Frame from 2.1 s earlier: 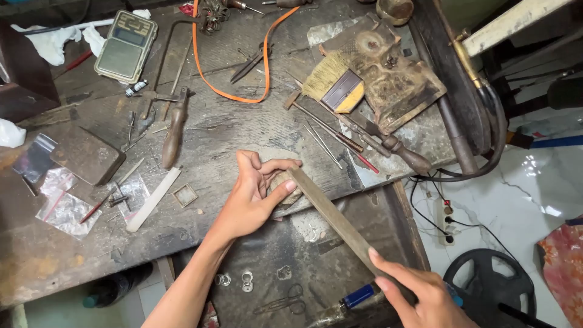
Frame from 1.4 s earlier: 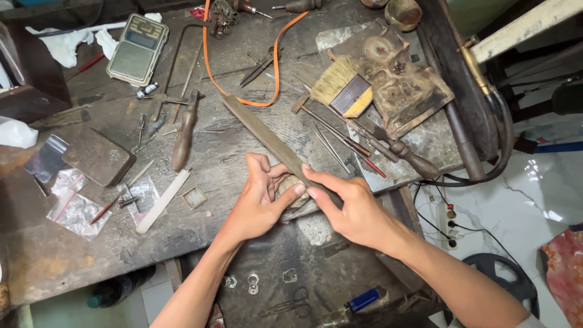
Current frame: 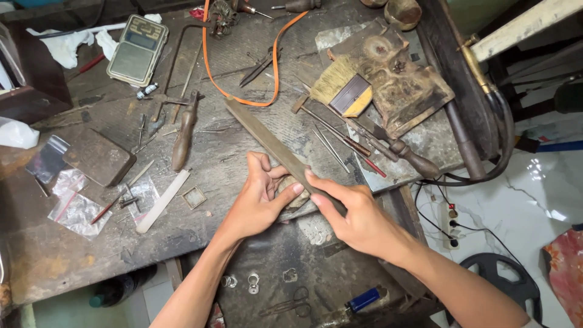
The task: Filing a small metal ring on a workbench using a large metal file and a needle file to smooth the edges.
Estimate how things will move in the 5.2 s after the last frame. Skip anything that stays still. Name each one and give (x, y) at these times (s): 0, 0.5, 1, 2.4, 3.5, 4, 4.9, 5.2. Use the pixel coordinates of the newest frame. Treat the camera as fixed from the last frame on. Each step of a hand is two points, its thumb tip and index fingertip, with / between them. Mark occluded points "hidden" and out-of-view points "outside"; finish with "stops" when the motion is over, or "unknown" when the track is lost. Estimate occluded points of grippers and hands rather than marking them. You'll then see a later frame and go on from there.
large flat metal file: (291, 162) (352, 223) (330, 201) (315, 189) (344, 224) (291, 161) (337, 208) (300, 168)
right hand: (316, 195)/(302, 180) (386, 272)/(376, 241) (356, 245)/(346, 213) (342, 232)/(332, 201) (375, 271)/(366, 239) (318, 195)/(303, 181) (366, 252)/(355, 222) (327, 207)/(317, 182)

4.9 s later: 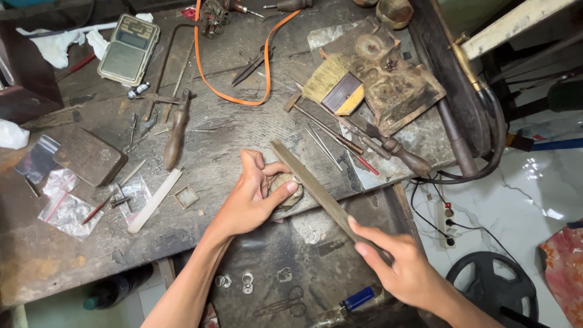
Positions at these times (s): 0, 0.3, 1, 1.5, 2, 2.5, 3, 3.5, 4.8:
large flat metal file: (332, 207) (294, 167) (351, 235) (295, 172) (332, 207) (329, 214) (287, 162) (349, 236) (351, 240)
right hand: (361, 250)/(350, 221) (321, 205)/(311, 181) (383, 284)/(370, 253) (318, 209)/(310, 181) (360, 251)/(353, 221) (359, 259)/(350, 228) (323, 202)/(310, 183) (381, 289)/(368, 254) (387, 289)/(375, 259)

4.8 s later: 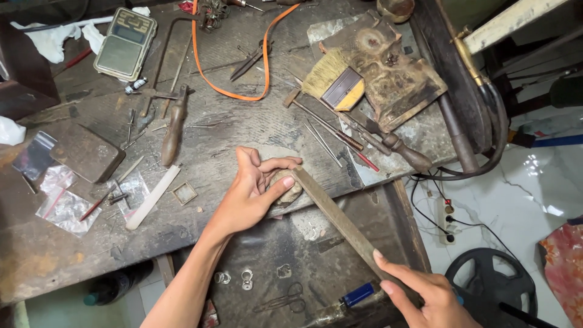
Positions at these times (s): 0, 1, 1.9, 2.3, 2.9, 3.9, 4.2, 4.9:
large flat metal file: (352, 236) (329, 192) (283, 157) (334, 193) (335, 216) (348, 219) (349, 240) (341, 234)
left hand: (289, 178)/(257, 172) (288, 177)/(259, 172) (283, 179)/(261, 168) (285, 180)/(254, 175) (286, 186)/(249, 174) (298, 187)/(294, 183) (296, 186)/(295, 176) (293, 184)/(280, 185)
right hand: (388, 285)/(376, 255) (356, 238)/(348, 209) (312, 200)/(302, 175) (344, 236)/(348, 209) (341, 249)/(346, 226) (367, 263)/(364, 237) (372, 283)/(365, 259) (365, 281)/(357, 252)

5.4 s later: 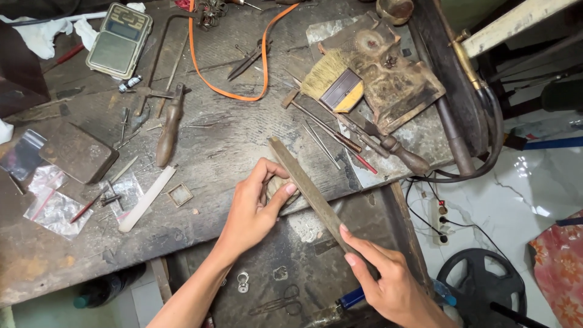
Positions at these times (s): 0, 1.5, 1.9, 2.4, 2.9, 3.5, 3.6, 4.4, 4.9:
large flat metal file: (324, 211) (336, 228) (297, 175) (306, 165) (341, 227) (273, 153) (276, 155) (319, 202) (280, 156)
left hand: (293, 184)/(286, 181) (290, 184)/(277, 193) (291, 184)/(282, 190) (291, 185)/(284, 183) (290, 185)/(282, 188) (295, 183)/(287, 180) (289, 187)/(283, 183) (287, 181)/(263, 180) (283, 185)/(258, 175)
right hand: (350, 258)/(344, 228) (367, 276)/(356, 244) (323, 217)/(314, 187) (333, 214)/(324, 185) (372, 276)/(357, 244) (305, 193)/(291, 174) (307, 193)/(292, 176) (351, 246)/(339, 214) (309, 193)/(294, 176)

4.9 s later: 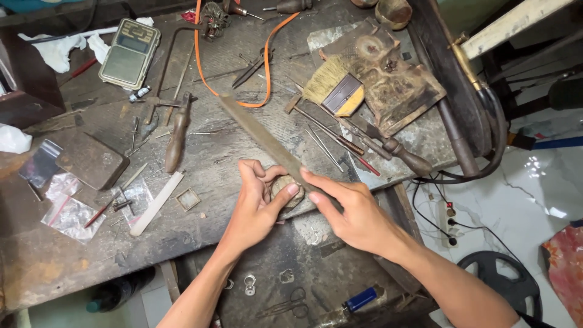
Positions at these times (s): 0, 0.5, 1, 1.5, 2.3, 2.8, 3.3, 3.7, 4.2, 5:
large flat metal file: (285, 159) (353, 236) (289, 168) (330, 195) (280, 158) (344, 219) (312, 189) (289, 156) (337, 212) (341, 224)
small silver ring: hidden hidden hidden (296, 181) hidden hidden hidden (298, 180) (297, 179) (284, 212)
left hand: (289, 187)/(264, 178) (291, 183)/(262, 184) (292, 184)/(261, 182) (289, 184)/(260, 185) (293, 185)/(261, 183) (290, 185)/(260, 184) (291, 184)/(263, 183) (290, 184)/(266, 179) (290, 183)/(265, 178) (287, 224)/(247, 211)
right hand: (314, 194)/(299, 178) (391, 290)/(376, 256) (318, 209)/(307, 179) (357, 239)/(349, 208) (308, 198)/(299, 169) (376, 269)/(366, 236) (340, 234)/(329, 203) (317, 200)/(308, 174) (347, 247)/(353, 222) (370, 229)/(369, 214)

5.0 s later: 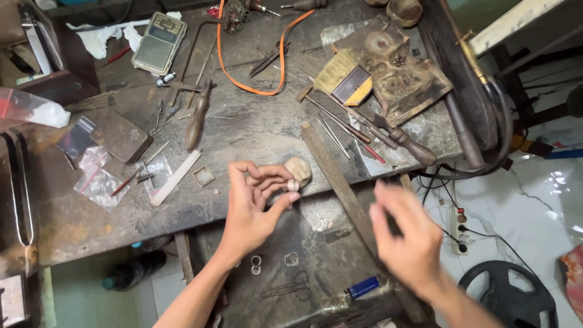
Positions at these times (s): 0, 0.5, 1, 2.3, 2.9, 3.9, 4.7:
large flat metal file: (348, 200) (348, 200) (348, 200) (348, 200) (369, 235) (377, 206) (377, 206)
small silver ring: (293, 185) (292, 208) hidden (279, 230) (282, 223) (303, 159) (306, 159)
wide yellow-handled brush: (344, 78) (340, 82) (308, 237) (310, 283) (313, 266) stops
red-handled needle file: (368, 149) (368, 149) (368, 149) (368, 149) (368, 149) (368, 149) (373, 179)
left hand: (295, 197)/(259, 181) (294, 217)/(281, 211) (271, 225)/(289, 221) (284, 236)/(288, 226) (294, 234)/(284, 230) (301, 166)/(297, 164) (301, 161)/(305, 155)
right hand: (374, 206)/(373, 192) (335, 107)/(345, 74) (317, 244)/(332, 255) (313, 284)/(315, 267) (374, 266)/(385, 255) (386, 207)/(396, 189) (393, 205)/(383, 190)

